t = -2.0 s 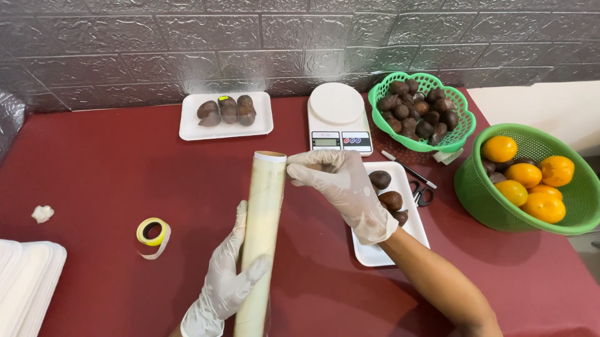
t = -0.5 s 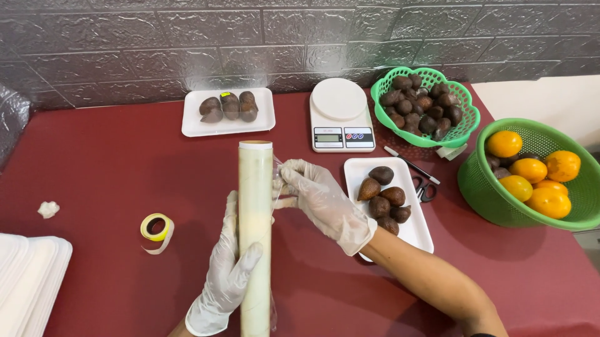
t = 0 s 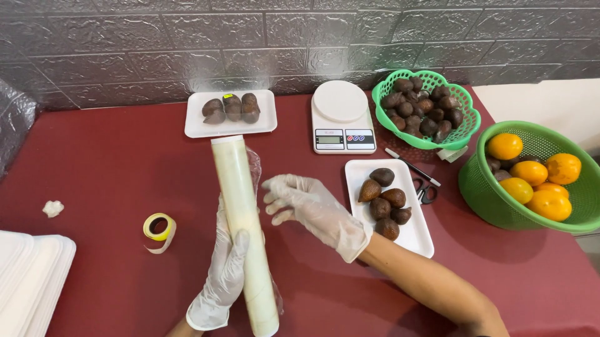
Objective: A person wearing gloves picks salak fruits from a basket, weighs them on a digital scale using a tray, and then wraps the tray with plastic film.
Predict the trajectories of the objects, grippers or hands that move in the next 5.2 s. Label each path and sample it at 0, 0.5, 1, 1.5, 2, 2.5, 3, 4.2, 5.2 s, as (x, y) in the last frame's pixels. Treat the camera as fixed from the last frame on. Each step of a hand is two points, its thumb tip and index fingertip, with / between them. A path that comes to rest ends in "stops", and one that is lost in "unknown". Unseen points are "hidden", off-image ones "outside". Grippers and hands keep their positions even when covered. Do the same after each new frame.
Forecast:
roll of clear plastic film: (245, 234) (248, 235) (240, 236) (253, 236) (243, 237) (242, 243) (236, 247) (232, 246) (218, 234)
left hand: (242, 232)/(227, 190) (254, 236)/(240, 175) (239, 236)/(223, 189) (257, 237)/(232, 193) (238, 232)/(240, 197) (234, 221)/(266, 216) (230, 217)/(263, 226) (228, 210)/(260, 215) (204, 202)/(228, 200)
right hand: (272, 184)/(263, 189) (262, 202)/(272, 215) (271, 185)/(275, 196) (266, 189)/(261, 201) (266, 186)/(268, 173) (265, 199)/(260, 203) (262, 232)/(250, 203) (254, 263)/(231, 234) (264, 249)/(247, 246)

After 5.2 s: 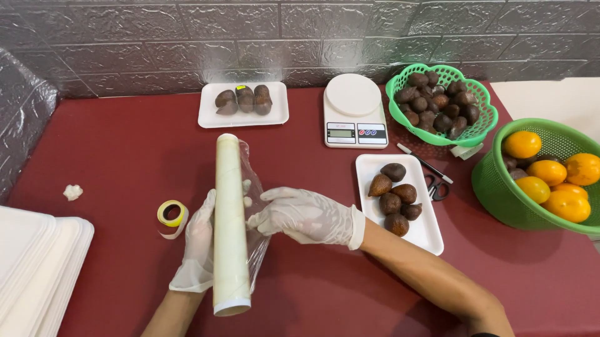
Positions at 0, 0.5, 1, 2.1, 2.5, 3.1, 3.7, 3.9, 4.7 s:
roll of clear plastic film: (230, 223) (215, 217) (255, 225) (248, 222) (239, 218) (240, 212) (216, 213) (222, 215) (187, 217)
left hand: (216, 191)/(240, 190) (195, 189)/(220, 182) (239, 211)/(269, 197) (246, 212)/(267, 201) (235, 203)/(250, 197) (247, 200)/(239, 187) (204, 186)/(232, 184) (234, 202)/(226, 189) (185, 187)/(207, 194)
right hand: (275, 239)/(258, 235) (271, 255)/(255, 251) (301, 148)/(289, 140) (313, 140)/(314, 152) (290, 169)/(258, 197) (281, 197)/(282, 212) (284, 186)/(286, 198) (288, 184)/(288, 198) (291, 180)/(294, 193)

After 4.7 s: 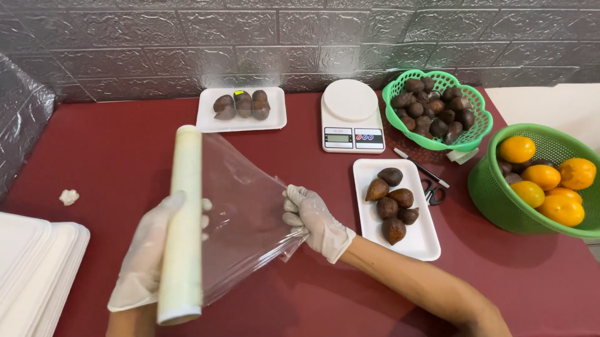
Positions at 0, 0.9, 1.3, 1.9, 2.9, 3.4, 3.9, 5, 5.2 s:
roll of clear plastic film: (184, 223) (223, 192) (308, 176) (264, 176) (236, 233) (228, 234) (213, 236) (204, 238) (204, 237)
left hand: (182, 193)/(204, 200) (229, 158)/(230, 172) (329, 148)/(321, 160) (277, 162)/(278, 181) (237, 223)/(231, 188) (229, 223)/(235, 196) (215, 227)/(221, 201) (207, 239)/(208, 199) (207, 240)/(207, 199)
right hand: (288, 186)/(291, 198) (367, 134)/(351, 117) (457, 92)/(429, 87) (413, 99)/(401, 80) (300, 224)/(305, 157) (302, 225)/(305, 157) (303, 224)/(305, 157) (302, 231)/(301, 172) (282, 229)/(285, 167)

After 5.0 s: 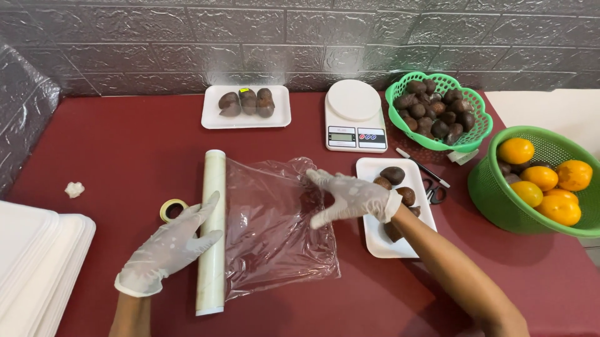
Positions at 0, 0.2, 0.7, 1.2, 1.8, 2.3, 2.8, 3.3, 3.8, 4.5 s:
roll of clear plastic film: (213, 230) (212, 230) (199, 233) (205, 232) (208, 231) stops
white foam tray of salak fruits: (396, 207) (396, 207) (396, 207) (396, 207) (396, 207) (396, 207) (396, 207) (396, 207) (396, 207) (306, 220)
left hand: (217, 232)/(217, 193) (216, 233)/(215, 193) (197, 241)/(187, 202) (209, 240)/(184, 197) (214, 239)/(188, 200) (218, 239)/(187, 201) (235, 239)/(190, 200) (334, 205)/(330, 201) (370, 204)/(364, 212) (268, 222)/(269, 228)
right hand: (310, 225)/(308, 169) (289, 223)/(291, 163) (297, 240)/(299, 163) (297, 238)/(302, 163) (325, 261)/(310, 176) (371, 175)/(379, 136) (435, 201)/(433, 189) (430, 200)/(428, 191) (428, 202)/(426, 202) (343, 211)/(341, 216)

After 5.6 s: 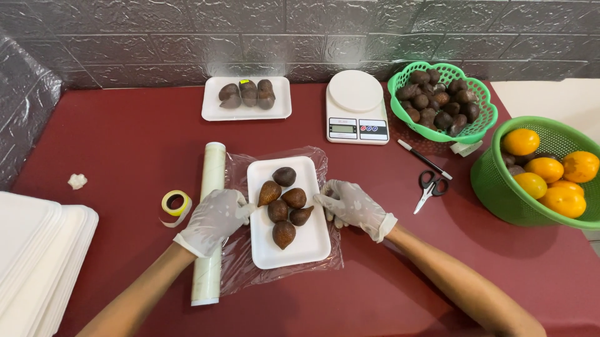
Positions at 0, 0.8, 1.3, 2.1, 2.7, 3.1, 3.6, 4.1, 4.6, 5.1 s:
roll of clear plastic film: (210, 222) (208, 223) (194, 211) (275, 204) (287, 206) (295, 207) (305, 203) (330, 199) (346, 199) (352, 198)
left hand: (253, 207)/(249, 214) (229, 203)/(201, 188) (203, 178)/(192, 175) (290, 176)/(264, 168) (315, 185)/(283, 169) (286, 178)/(275, 169) (253, 200)/(250, 181) stops
right hand: (319, 201)/(321, 202) (266, 238)/(254, 195) (265, 237)/(253, 192) (275, 207)/(263, 185) (292, 169)/(291, 162) (273, 196)/(288, 178) (293, 183)/(303, 171) (315, 182)/(330, 167) (315, 174)/(319, 157) (334, 182)/(333, 161)

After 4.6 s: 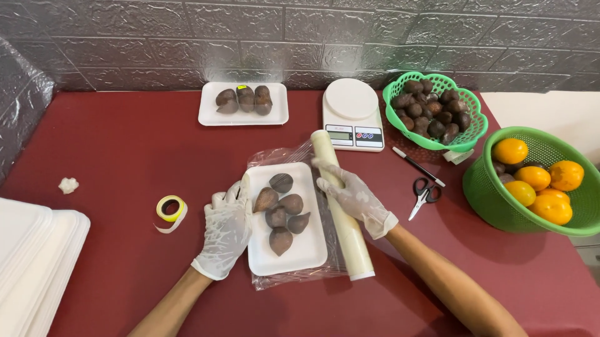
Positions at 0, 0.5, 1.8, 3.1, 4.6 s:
left hand: (248, 206)/(246, 183) (248, 206)/(246, 181) (272, 167)/(279, 158) (310, 143)/(313, 161) (296, 313)/(280, 274)
right hand: (311, 178)/(315, 162) (330, 187)/(328, 166) (332, 191)/(331, 166) (330, 193)/(325, 171) (335, 193)/(327, 165)

